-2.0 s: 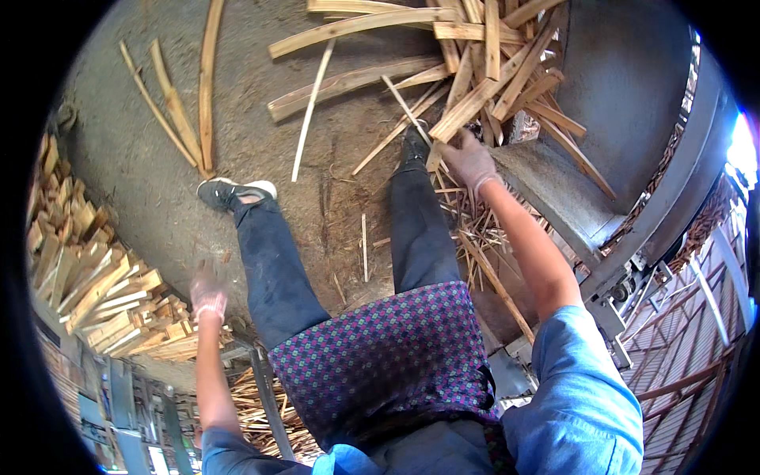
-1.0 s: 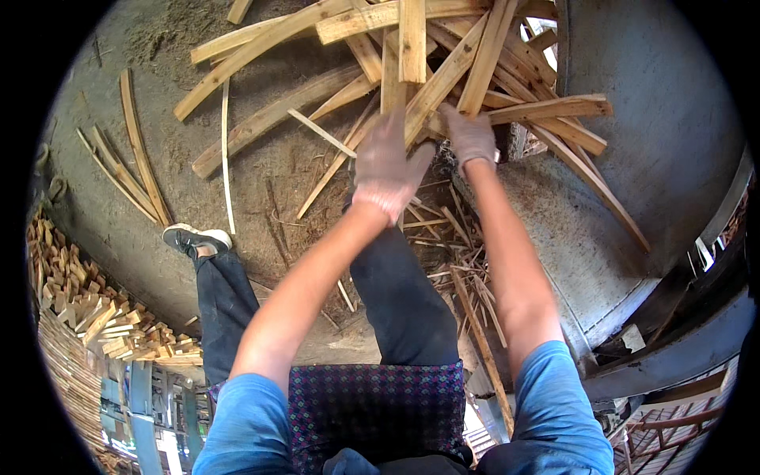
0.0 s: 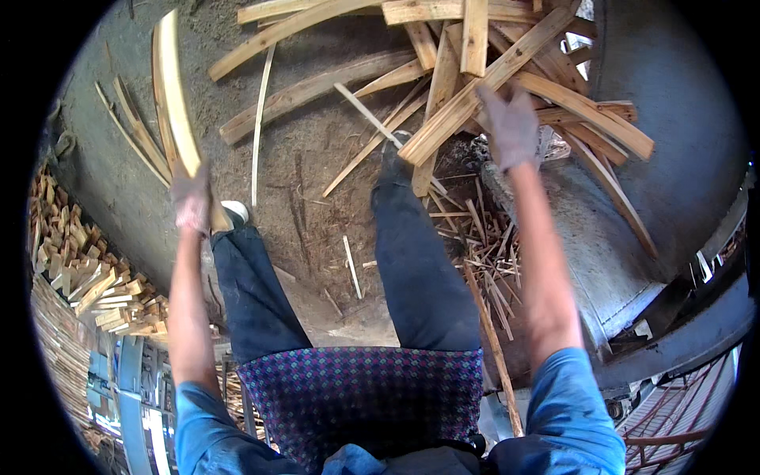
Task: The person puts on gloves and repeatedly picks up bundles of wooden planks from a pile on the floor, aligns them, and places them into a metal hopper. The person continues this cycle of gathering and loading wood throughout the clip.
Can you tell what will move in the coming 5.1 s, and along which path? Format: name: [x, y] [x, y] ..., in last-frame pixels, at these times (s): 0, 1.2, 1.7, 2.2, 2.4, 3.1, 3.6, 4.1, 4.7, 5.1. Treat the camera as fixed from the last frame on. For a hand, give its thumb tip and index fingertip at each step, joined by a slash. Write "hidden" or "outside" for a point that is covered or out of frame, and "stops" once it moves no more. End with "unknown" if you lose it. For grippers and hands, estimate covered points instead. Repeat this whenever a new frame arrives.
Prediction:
pale wooden plank: [180, 113] [158, 131] stops
long wooden plank: [291, 26] [295, 62] [312, 137] [299, 222] [290, 211] [260, 126] stops
long wooden plank: [475, 36] [416, 44] [399, 103] [324, 132] [291, 131] [263, 102] stops
wide wooden plank: hidden hidden [452, 92] [314, 123] [306, 117] [321, 52] outside [540, 84] [475, 79] [350, 113]
narrow wooden slat: hidden hidden [449, 86] [449, 86] [449, 86] [449, 86] [449, 86] [449, 92] [438, 131] [315, 184]
left hand: [212, 158]/[197, 159] [315, 54]/[307, 40] [328, 149]/[314, 143] [322, 209]/[319, 209] [312, 192]/[310, 194] [248, 213]/[242, 195] [264, 219]/[260, 206] [416, 169]/[396, 143] [453, 143]/[433, 121] [374, 205]/[340, 183]
right hand: [476, 87]/[510, 81] [416, 19]/[408, 14] [382, 178]/[387, 170] [320, 226]/[339, 194] [311, 197]/[339, 165] [333, 171]/[359, 149] outside [539, 126]/[564, 108] [465, 74]/[470, 85] [327, 137]/[352, 128]

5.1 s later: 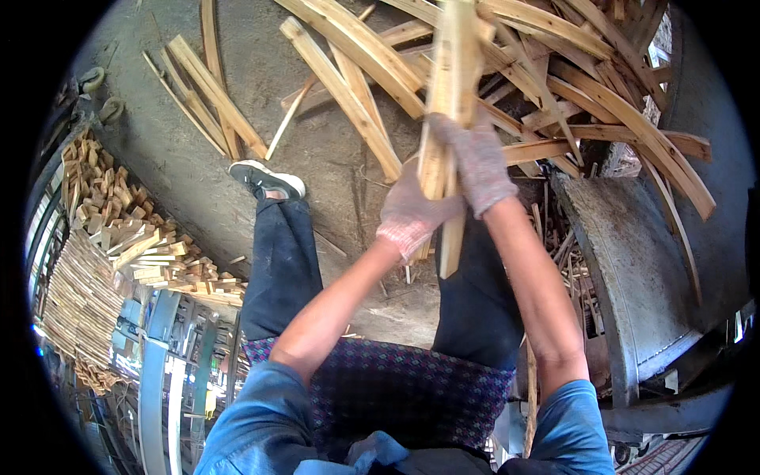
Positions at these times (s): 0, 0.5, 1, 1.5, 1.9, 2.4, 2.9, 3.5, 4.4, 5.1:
bundle of wooden planks: hidden [346, 89] [347, 90] [341, 95] [356, 93] [360, 108] [345, 131] [370, 275] [379, 208] [266, 286]
small bunch of planks: hidden [458, 75] [469, 82] [387, 52] [382, 68] hidden hidden hidden hidden hidden
left hand: [463, 196]/[427, 167] [369, 122]/[351, 111] [369, 104]/[340, 101] [346, 103]/[333, 101] [333, 94]/[338, 96] [336, 101]/[352, 101] [335, 132]/[342, 127] [353, 278]/[373, 260] [360, 182]/[386, 174] [298, 321]/[295, 284]
right hand: [428, 117]/[448, 111] [472, 124]/[494, 83] [507, 121]/[523, 104] [430, 95]/[445, 75] [376, 67]/[414, 37] [395, 89]/[373, 74] [351, 110]/[366, 104] [381, 230]/[383, 232] [363, 195]/[373, 192] [298, 353]/[299, 297]

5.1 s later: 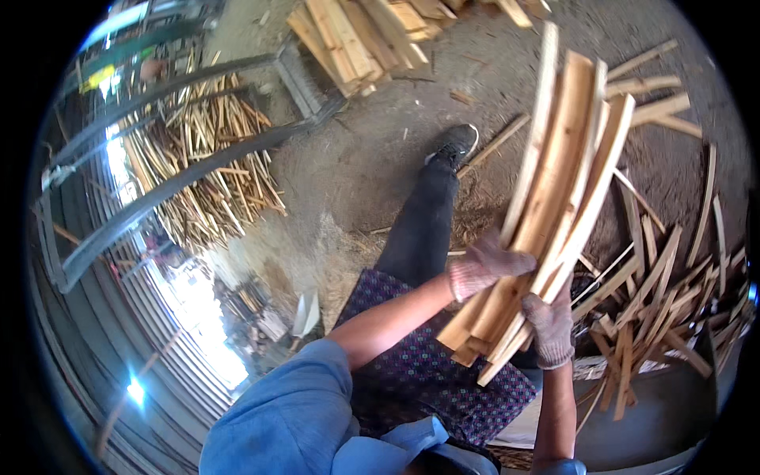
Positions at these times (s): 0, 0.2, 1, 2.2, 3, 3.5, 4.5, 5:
bundle of wooden planks: [549, 208] [412, 123] [307, 90] hidden hidden hidden hidden hidden
pair of wooden planks: hidden hidden hidden [616, 359] [646, 271] [623, 192] [634, 193] [634, 193]
orange-brown wooden plank: hidden hidden hidden hidden [637, 381] [610, 339] [605, 354] [632, 291]
pale wooden plank: hidden hidden hidden hidden hidden hidden [618, 347] [658, 273]
left hand: [531, 265]/[526, 224] [417, 172]/[420, 154] [315, 106]/[306, 113] [570, 357]/[569, 330] [645, 317]/[635, 308] [644, 238]/[638, 205] [596, 350]/[592, 343] [628, 278]/[627, 265]
right hand: [523, 297]/[550, 256] [424, 206]/[454, 158] [379, 175]/[393, 153] [625, 361]/[633, 355] [631, 336]/[630, 333] [592, 380]/[601, 380] [606, 356]/[607, 359] [647, 300]/[654, 295]

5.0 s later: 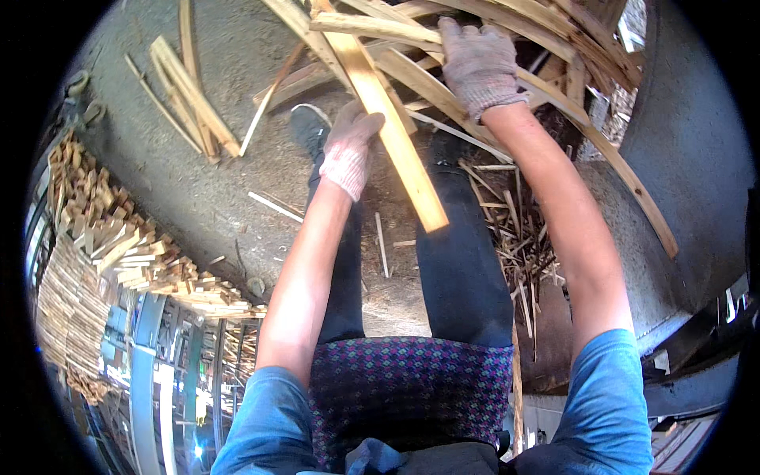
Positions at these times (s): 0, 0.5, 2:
pair of wooden planks: [321, 42] [321, 42] [338, 80]
orange-brown wooden plank: [386, 125] [370, 127] [371, 72]
pale wooden plank: [398, 30] [332, 34] hidden
left hand: [384, 114]/[380, 99] [301, 93]/[371, 77] [336, 73]/[327, 79]
right hand: [457, 49]/[452, 28] [326, 84]/[367, 61] [412, 110]/[435, 101]

